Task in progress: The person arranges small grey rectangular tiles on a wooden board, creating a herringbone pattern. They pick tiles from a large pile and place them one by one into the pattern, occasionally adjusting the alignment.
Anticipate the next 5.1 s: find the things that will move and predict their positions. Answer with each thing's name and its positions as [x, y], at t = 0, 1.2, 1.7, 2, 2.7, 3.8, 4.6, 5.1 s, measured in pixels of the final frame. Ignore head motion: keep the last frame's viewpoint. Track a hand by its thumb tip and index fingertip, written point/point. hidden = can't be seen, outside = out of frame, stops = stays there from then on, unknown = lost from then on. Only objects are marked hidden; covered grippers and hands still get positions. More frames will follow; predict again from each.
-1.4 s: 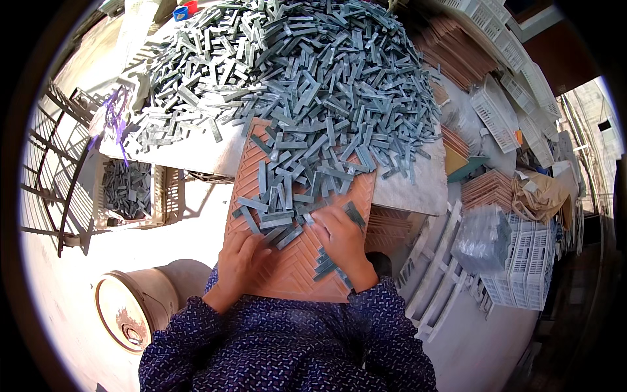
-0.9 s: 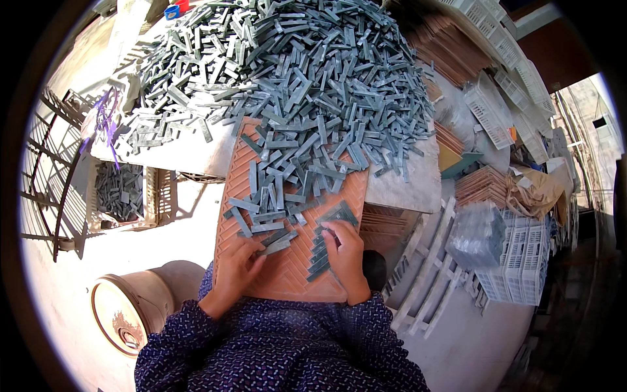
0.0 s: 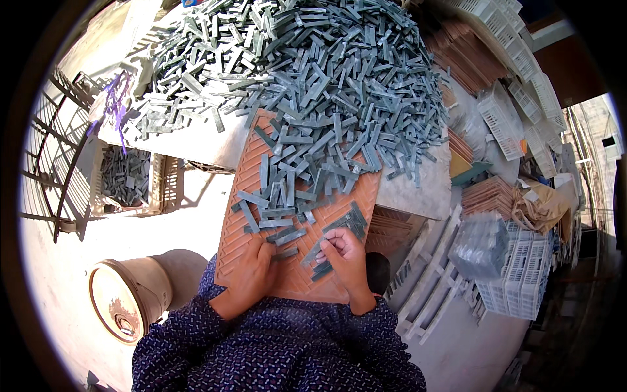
grey rectangular tile: [313, 253] [304, 273] [305, 278] [303, 277] [305, 271] [177, 270] hidden hidden
left hand: [274, 261]/[273, 250] [295, 284]/[301, 275] [297, 287]/[302, 283] [296, 286]/[301, 280] [285, 262]/[298, 265] [173, 267]/[175, 264] [265, 220]/[269, 211] [299, 252]/[302, 238]
right hand: [321, 242]/[324, 235] [314, 266]/[312, 259] [306, 271]/[311, 264] [306, 269]/[310, 262] [322, 260]/[317, 256] [322, 261]/[321, 252] [327, 271]/[327, 262] [329, 271]/[330, 263]

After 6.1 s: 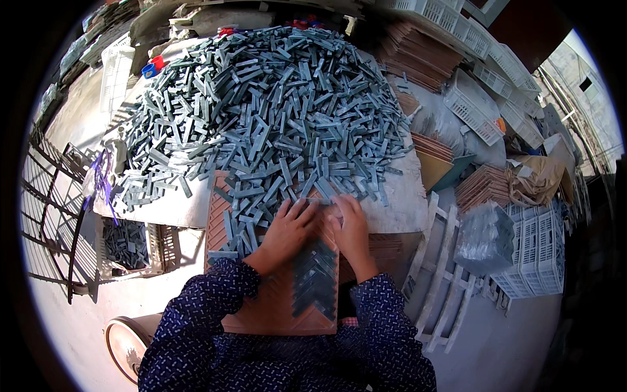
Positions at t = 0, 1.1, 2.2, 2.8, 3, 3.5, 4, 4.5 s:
grey rectangular tile: hidden hidden [296, 221] [296, 221] [298, 222] [326, 221] [324, 229] hidden
left hand: [312, 233]/[317, 217] [312, 225]/[309, 211] [292, 246]/[293, 239] [287, 262]/[290, 248] [287, 262]/[291, 248] [303, 240]/[307, 226] [297, 244]/[297, 239] [288, 237]/[289, 233]
right hand: [330, 218]/[333, 201] [334, 239]/[334, 235] [316, 238]/[311, 230] [307, 231]/[310, 221] [300, 228]/[303, 214] [338, 227]/[336, 222] [334, 232]/[333, 225] [328, 210]/[334, 201]

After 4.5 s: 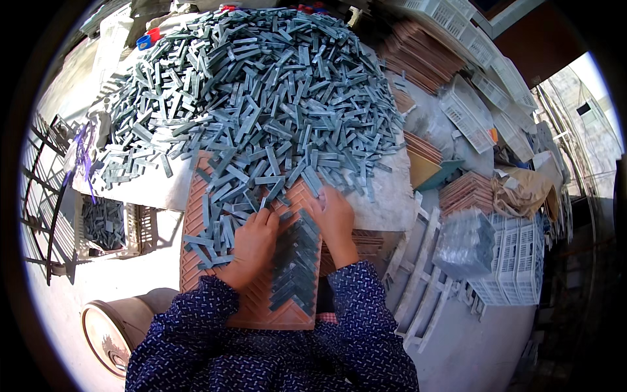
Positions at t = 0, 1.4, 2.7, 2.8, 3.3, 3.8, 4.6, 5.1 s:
left hand: [270, 226]/[270, 223] [285, 263]/[286, 257] [258, 243]/[261, 229] [264, 248]/[268, 234] [280, 234]/[284, 225] [258, 221]/[259, 211] [278, 229]/[278, 213] [277, 219]/[274, 206]
right hand: [312, 202]/[319, 193] [321, 219]/[323, 216] [304, 223]/[298, 212] [304, 224]/[298, 212] [329, 237]/[330, 226] [295, 220]/[299, 210] [302, 212]/[296, 206] [314, 206]/[316, 198]

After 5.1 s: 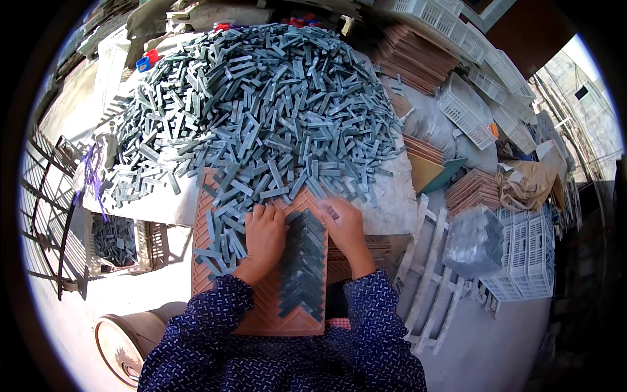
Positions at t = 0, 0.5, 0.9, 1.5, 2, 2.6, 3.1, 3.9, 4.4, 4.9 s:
left hand: [284, 229]/[281, 216] [291, 221]/[286, 211] [290, 218]/[288, 212] [300, 198]/[298, 193] [303, 195]/[297, 188] [284, 219]/[287, 212] [280, 219]/[282, 212] [269, 230]/[271, 221] [275, 251]/[278, 241] [290, 225]/[292, 218]
right hand: [319, 214]/[320, 207] [350, 269]/[349, 265] [319, 200]/[325, 192] [332, 200]/[337, 192] [326, 215]/[325, 211] [322, 217]/[320, 209] [300, 204]/[297, 198] [307, 211]/[307, 205] [304, 208]/[309, 196] [349, 227]/[356, 225]

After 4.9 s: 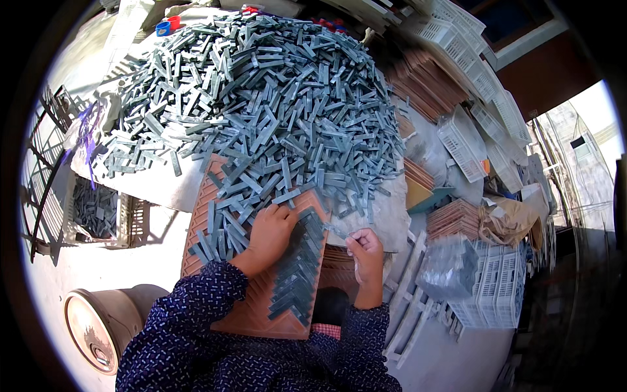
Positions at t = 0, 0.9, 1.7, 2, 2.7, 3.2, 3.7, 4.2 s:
grey rectangular tile: hidden [259, 260] [254, 257] [255, 253] [126, 213] hidden hidden hidden
grey rectangular tile: hidden hidden hidden [307, 228] [277, 261] [326, 201] [322, 216] hidden
left hand: [287, 227]/[291, 221] [255, 264]/[263, 262] [250, 261]/[258, 258] [248, 258]/[260, 254] [119, 227]/[125, 220] [135, 245]/[136, 237] [144, 246]/[146, 240] [148, 245]/[149, 239]
right hand: [345, 238]/[352, 237] [303, 218]/[304, 213] [299, 224]/[294, 215] [312, 222]/[314, 210] [290, 269]/[290, 259] [333, 211]/[334, 205] [327, 227]/[330, 223] [312, 220]/[310, 210]

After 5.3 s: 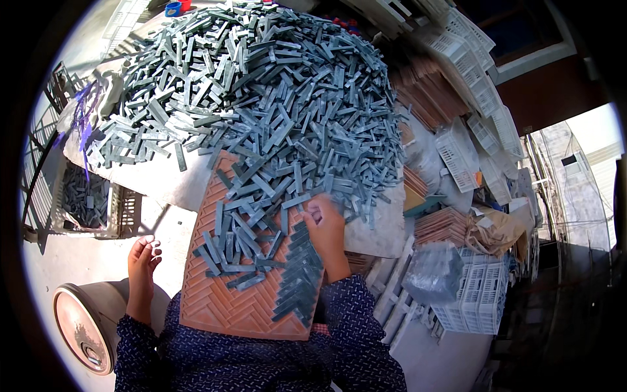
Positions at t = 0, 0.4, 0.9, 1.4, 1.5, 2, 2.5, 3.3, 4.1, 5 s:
grey rectangular tile: [296, 201] [309, 203] [309, 211] [307, 210] [308, 213] [305, 215] hidden hidden hidden hidden
left hand: [149, 243]/[151, 238] [148, 246]/[150, 240] [151, 247]/[154, 242] [155, 245]/[157, 240] [154, 246]/[156, 241] [155, 245]/[158, 239] [157, 245]/[159, 241] [156, 247]/[158, 242] [156, 245]/[158, 241] [191, 273]/[192, 265]
right hand: [304, 214]/[308, 206] [330, 203]/[328, 198] [327, 210]/[325, 207] [321, 211]/[313, 202] [322, 211]/[314, 203] [318, 211]/[320, 201] [305, 213]/[317, 200] [318, 212]/[320, 212] [318, 215]/[317, 213] [308, 245]/[309, 236]

